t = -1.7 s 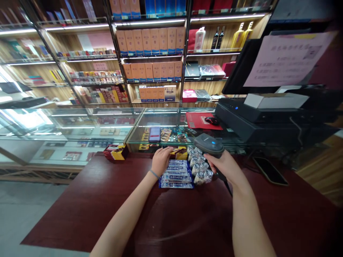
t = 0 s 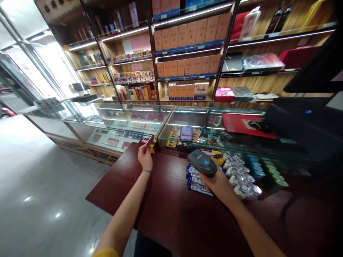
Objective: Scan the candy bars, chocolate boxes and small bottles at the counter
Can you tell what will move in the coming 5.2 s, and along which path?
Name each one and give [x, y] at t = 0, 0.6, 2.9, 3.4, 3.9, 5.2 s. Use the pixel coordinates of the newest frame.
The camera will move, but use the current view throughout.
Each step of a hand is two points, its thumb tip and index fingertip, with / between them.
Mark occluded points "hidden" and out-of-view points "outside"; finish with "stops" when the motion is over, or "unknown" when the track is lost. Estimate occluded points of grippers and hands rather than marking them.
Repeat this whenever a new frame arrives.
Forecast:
dark gray handheld barcode scanner: [202, 162] [195, 163] [262, 155] [208, 160] [196, 168] [192, 162]
yellow and maroon chocolate box: [214, 153] [214, 153] [214, 153] [172, 151] [169, 152] [149, 141]
left hand: [149, 146]/[148, 146] [148, 148]/[151, 144] [203, 156]/[207, 153] [172, 154]/[169, 152] [169, 154]/[167, 153] [147, 149]/[150, 144]
right hand: [198, 172]/[200, 164] [191, 173]/[193, 166] [250, 164]/[259, 172] [206, 170]/[206, 160] [197, 179]/[195, 166] [188, 171]/[189, 164]

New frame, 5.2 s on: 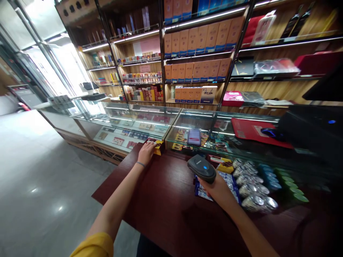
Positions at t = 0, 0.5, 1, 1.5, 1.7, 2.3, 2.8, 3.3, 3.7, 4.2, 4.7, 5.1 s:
dark gray handheld barcode scanner: [202, 168] [203, 167] [237, 165] [280, 170] [290, 170] [272, 162] [214, 166] [201, 172] [202, 170] [199, 165] [195, 166] [196, 165]
yellow and maroon chocolate box: [220, 160] [220, 160] [220, 160] [220, 160] [222, 160] [209, 156] [175, 156] [174, 155] [173, 154] [157, 143] stops
left hand: [154, 150]/[158, 145] [157, 152]/[158, 143] [182, 157]/[185, 150] [220, 167]/[226, 161] [223, 168]/[228, 163] [208, 160]/[212, 156] [177, 157]/[173, 156] [174, 157]/[172, 155] [172, 155]/[169, 155] [156, 147]/[158, 144] stops
right hand: [198, 177]/[199, 169] [200, 177]/[200, 169] [233, 177]/[231, 166] [273, 182]/[280, 185] [282, 183]/[294, 189] [259, 172]/[264, 171] [211, 175]/[212, 164] [202, 183]/[200, 170] [202, 180]/[203, 172] [197, 175]/[198, 166] [194, 175]/[194, 166] [194, 174]/[195, 166]

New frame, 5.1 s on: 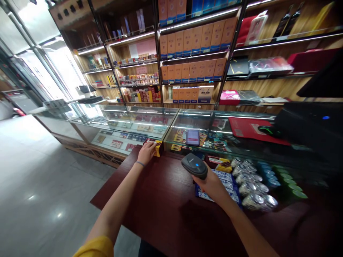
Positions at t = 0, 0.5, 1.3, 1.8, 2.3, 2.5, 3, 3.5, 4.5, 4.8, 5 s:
dark gray handheld barcode scanner: [195, 166] [221, 162] [284, 171] [279, 166] [243, 160] [223, 163] [198, 171] [200, 169] [194, 167] [191, 167] [190, 167]
yellow and maroon chocolate box: [219, 160] [219, 160] [219, 160] [221, 161] [184, 154] [175, 156] [170, 155] [171, 155] [153, 142] stops
left hand: [154, 151]/[159, 144] [169, 152]/[167, 142] [224, 170]/[229, 164] [221, 168]/[226, 168] [186, 158]/[181, 154] [176, 158]/[171, 156] [169, 157]/[167, 156] [171, 157]/[167, 156] [153, 148]/[155, 146] [153, 150]/[156, 144] [154, 151]/[157, 144]
right hand: [193, 176]/[194, 167] [219, 173]/[217, 162] [278, 184]/[293, 190] [271, 179]/[281, 185] [237, 172]/[236, 164] [220, 173]/[219, 163] [199, 181]/[197, 171] [200, 179]/[200, 170] [192, 177]/[193, 171] [190, 177]/[190, 171] [189, 177]/[190, 170]

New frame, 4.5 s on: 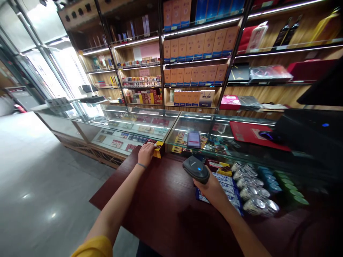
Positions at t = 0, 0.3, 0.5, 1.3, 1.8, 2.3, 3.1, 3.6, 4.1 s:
dark gray handheld barcode scanner: [196, 169] [193, 169] [192, 169] [256, 172] [281, 187] [247, 187] [211, 187] [212, 183] [204, 182]
blue and white candy bar: hidden hidden hidden hidden [223, 183] [192, 170] [185, 172] [171, 160] [150, 162]
left hand: [154, 149]/[157, 147] [154, 151]/[158, 145] [155, 152]/[158, 145] [203, 169]/[206, 162] [223, 190]/[227, 188] [191, 163]/[191, 162] [184, 167]/[183, 164] [170, 161]/[171, 157] [153, 163]/[155, 162]
right hand: [194, 179]/[195, 173] [191, 179]/[192, 173] [191, 179]/[192, 172] [252, 184]/[251, 176] [275, 200]/[275, 194] unknown

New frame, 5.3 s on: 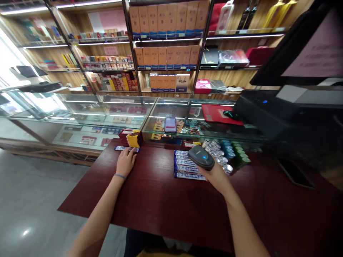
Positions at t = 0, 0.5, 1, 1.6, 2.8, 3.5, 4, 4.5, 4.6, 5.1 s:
dark gray handheld barcode scanner: [201, 157] [222, 169] [207, 168] [191, 167] [186, 165] [187, 163] [199, 161] [219, 168] [223, 170] [229, 175]
blue and white candy bar: hidden [193, 163] [194, 163] [162, 158] [131, 157] [126, 153] stops
left hand: [136, 154]/[137, 148] [187, 165]/[190, 159] [192, 164]/[194, 163] [163, 156]/[164, 155] [127, 159]/[130, 156] [126, 157]/[128, 153] [132, 158]/[134, 151] [179, 168]/[183, 159] [186, 170]/[191, 163] [193, 173]/[198, 170]
right hand: [198, 166]/[199, 154] [216, 177]/[217, 167] unknown

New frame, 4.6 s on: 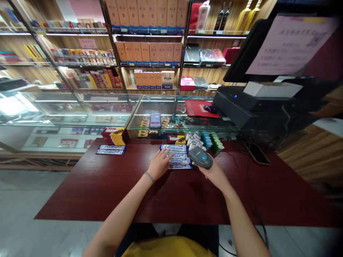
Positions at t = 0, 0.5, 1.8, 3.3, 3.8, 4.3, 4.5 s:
dark gray handheld barcode scanner: [201, 157] [206, 161] [177, 162] [166, 159] [175, 157] [197, 159] [203, 162]
blue and white candy bar: [176, 160] [179, 161] [152, 153] [106, 157] [104, 155] [108, 156] [108, 156]
left hand: [171, 162]/[175, 155] [177, 163]/[181, 160] [152, 152]/[153, 148] [111, 162]/[113, 156] [122, 160]/[123, 153] [164, 161]/[167, 153] [175, 165]/[180, 158]
right hand: [198, 165]/[199, 153] [205, 169]/[204, 159] [177, 170]/[176, 158] [165, 167]/[164, 157] [174, 165]/[174, 154] [195, 167]/[195, 156] [201, 171]/[200, 159]

